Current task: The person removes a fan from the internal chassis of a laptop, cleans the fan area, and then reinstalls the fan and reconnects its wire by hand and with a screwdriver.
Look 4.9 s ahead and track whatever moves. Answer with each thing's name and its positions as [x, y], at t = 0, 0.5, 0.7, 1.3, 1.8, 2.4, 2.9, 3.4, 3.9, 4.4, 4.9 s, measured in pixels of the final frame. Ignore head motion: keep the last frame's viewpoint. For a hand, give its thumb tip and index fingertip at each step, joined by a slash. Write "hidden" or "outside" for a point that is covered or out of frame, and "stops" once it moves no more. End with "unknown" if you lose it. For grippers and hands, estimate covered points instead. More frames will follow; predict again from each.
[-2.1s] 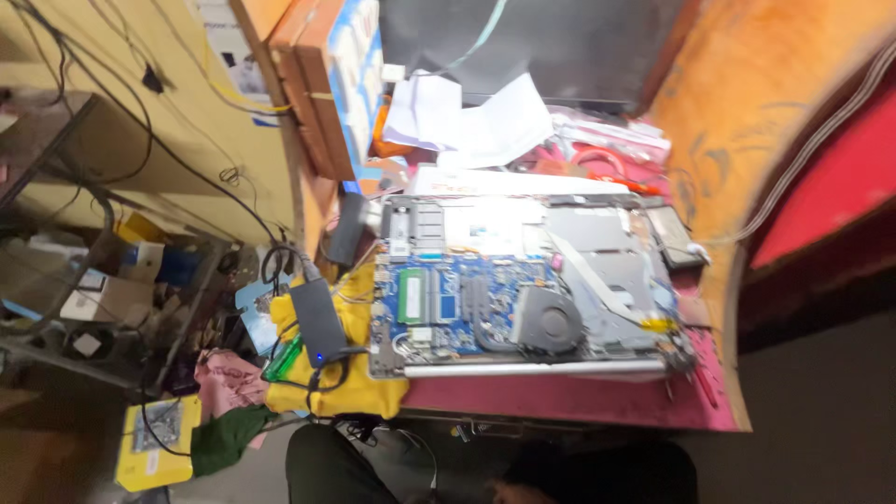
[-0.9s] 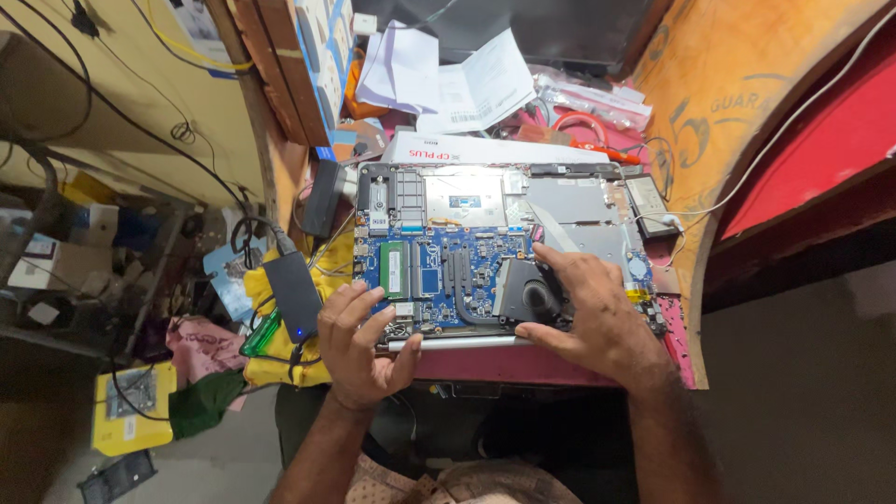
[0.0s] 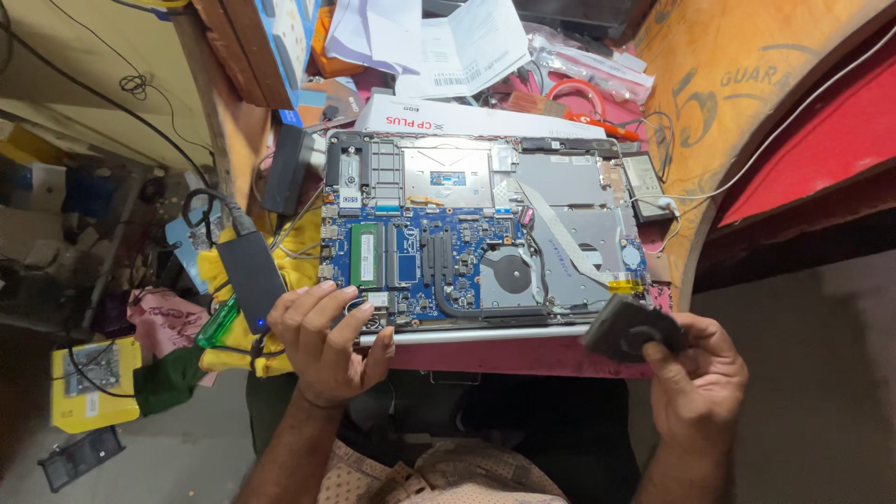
black and silver laptop cooling fan: [634, 333] [520, 286] [521, 284] [524, 286] [616, 269] [523, 293] [515, 286] [548, 292] [564, 264] [535, 272] [525, 273]
right hand: [654, 347]/[670, 327] [552, 293]/[549, 302] [548, 288]/[548, 297] [546, 292]/[547, 287] [612, 278]/[639, 272] [538, 314]/[545, 318] [541, 302]/[542, 299] [567, 295]/[579, 276] [581, 283]/[600, 251] [555, 281]/[564, 282] [556, 282]/[561, 281]

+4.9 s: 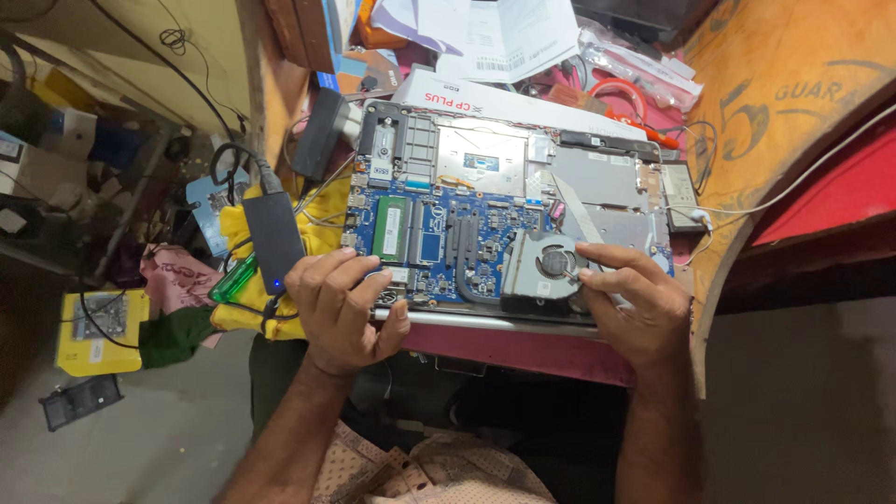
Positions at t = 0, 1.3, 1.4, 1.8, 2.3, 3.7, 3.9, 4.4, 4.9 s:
black and silver laptop cooling fan: [546, 266] [532, 263] stops
right hand: [581, 277]/[587, 275] [496, 277]/[502, 256] [474, 270]/[491, 254] [517, 306]/[550, 214] [543, 319]/[559, 215] [538, 316]/[565, 225] [536, 315]/[563, 221] [600, 234]/[595, 214] [592, 270]/[602, 251]

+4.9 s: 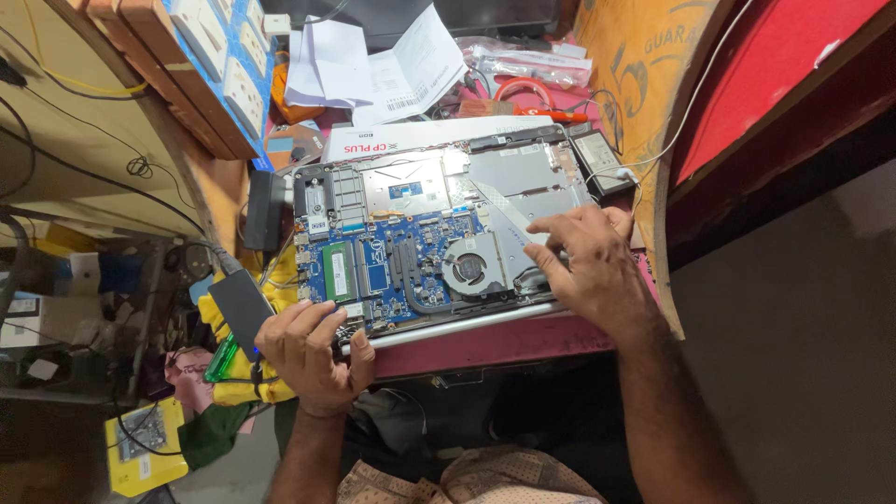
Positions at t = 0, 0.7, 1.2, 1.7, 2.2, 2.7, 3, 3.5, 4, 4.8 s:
black and silver laptop cooling fan: [475, 266] [482, 263] [501, 264] [553, 222] [637, 343] [480, 436] [431, 456] [405, 441] [377, 446] [380, 449]
left hand: [360, 331]/[342, 314] [361, 326]/[338, 311] [360, 327]/[338, 312] [361, 328]/[340, 313] [364, 329]/[343, 315] [422, 446]/[396, 404] [427, 464]/[420, 436] [403, 447]/[400, 431] [374, 456]/[368, 439] [377, 456]/[365, 440]
right hand: [529, 251]/[534, 231] [499, 301]/[507, 226] [529, 250]/[538, 226] [575, 247]/[585, 203] [652, 361]/[646, 333] [507, 438]/[487, 396] [458, 454]/[436, 421] [528, 255]/[534, 233] [527, 229]/[527, 186] [674, 386]/[682, 388]

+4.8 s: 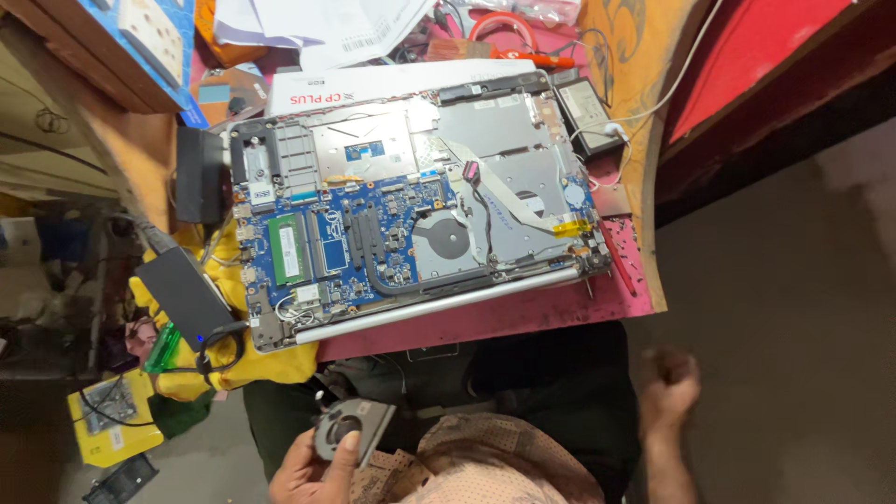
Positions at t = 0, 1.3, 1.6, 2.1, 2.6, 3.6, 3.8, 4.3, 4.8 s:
black and silver laptop cooling fan: [353, 430] [364, 438] [352, 426] [353, 433] [358, 427] [342, 429] [356, 410] [448, 288] [443, 242]
left hand: [350, 437]/[337, 421] [359, 446]/[361, 434] [348, 433]/[350, 421] [349, 440]/[347, 427] [356, 435]/[352, 423] [342, 439]/[329, 429] [356, 422]/[341, 407] [448, 324]/[410, 274] [458, 339]/[437, 287]
right hand: [650, 349]/[657, 351] [597, 357]/[622, 345] [593, 357]/[617, 345] [591, 353]/[618, 339] [594, 354]/[622, 340] [603, 354]/[621, 340] [618, 347]/[623, 341] [481, 281]/[487, 232] [459, 223]/[451, 187]

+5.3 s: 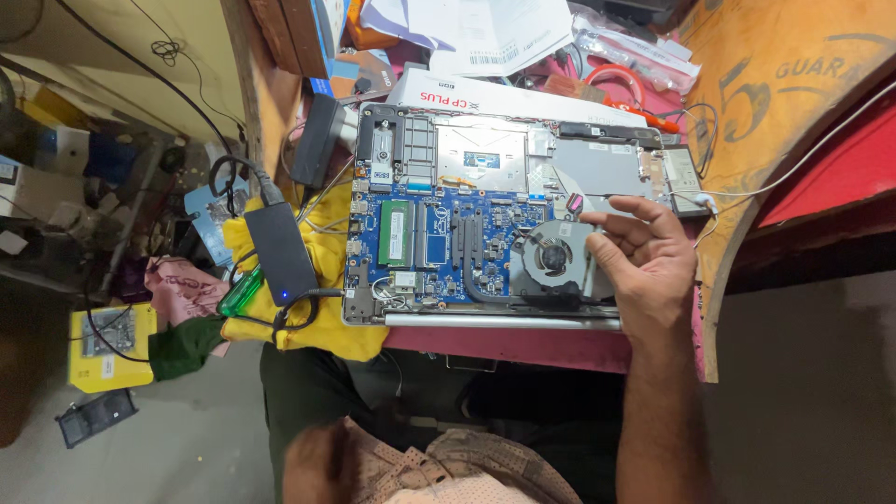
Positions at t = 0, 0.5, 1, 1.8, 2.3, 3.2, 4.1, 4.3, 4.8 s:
black and silver laptop cooling fan: [557, 258] [553, 269] [554, 276] [542, 275] [540, 272] [543, 268] [550, 264] stops
left hand: [352, 442]/[344, 420] [338, 423]/[308, 402] stops
right hand: [593, 240]/[614, 203] [585, 245]/[603, 203] [584, 253]/[604, 209] [567, 255]/[595, 206] [566, 243]/[595, 202] [560, 317]/[565, 218] [557, 306]/[568, 213] [558, 307]/[573, 213] [563, 308]/[578, 219]

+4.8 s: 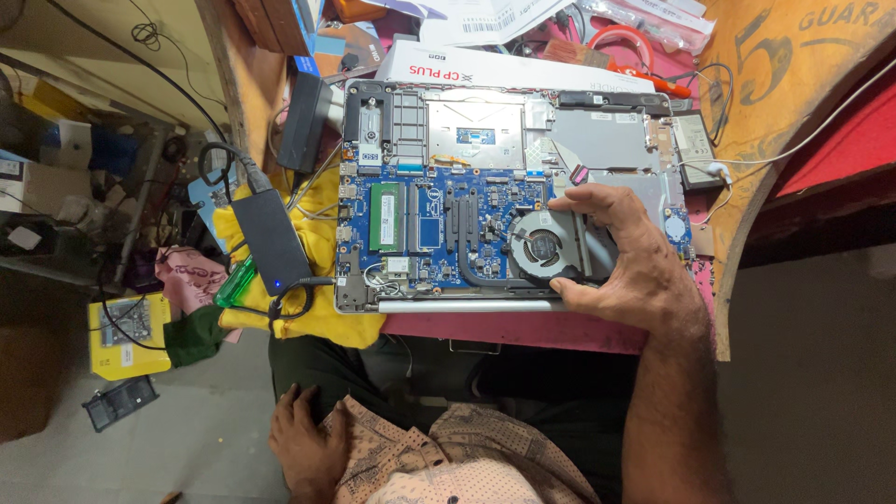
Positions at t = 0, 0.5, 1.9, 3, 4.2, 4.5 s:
black and silver laptop cooling fan: [547, 245] [579, 234] [550, 249] stops
left hand: [339, 405]/[310, 388] [341, 404]/[311, 386] [341, 404]/[311, 385] [335, 402]/[309, 384] [394, 398]/[379, 380] [517, 369]/[509, 334]
right hand: [560, 288]/[573, 194] [576, 275]/[613, 176] [558, 244]/[550, 201] [550, 251]/[547, 201] [551, 244]/[551, 221] [552, 243]/[553, 224]

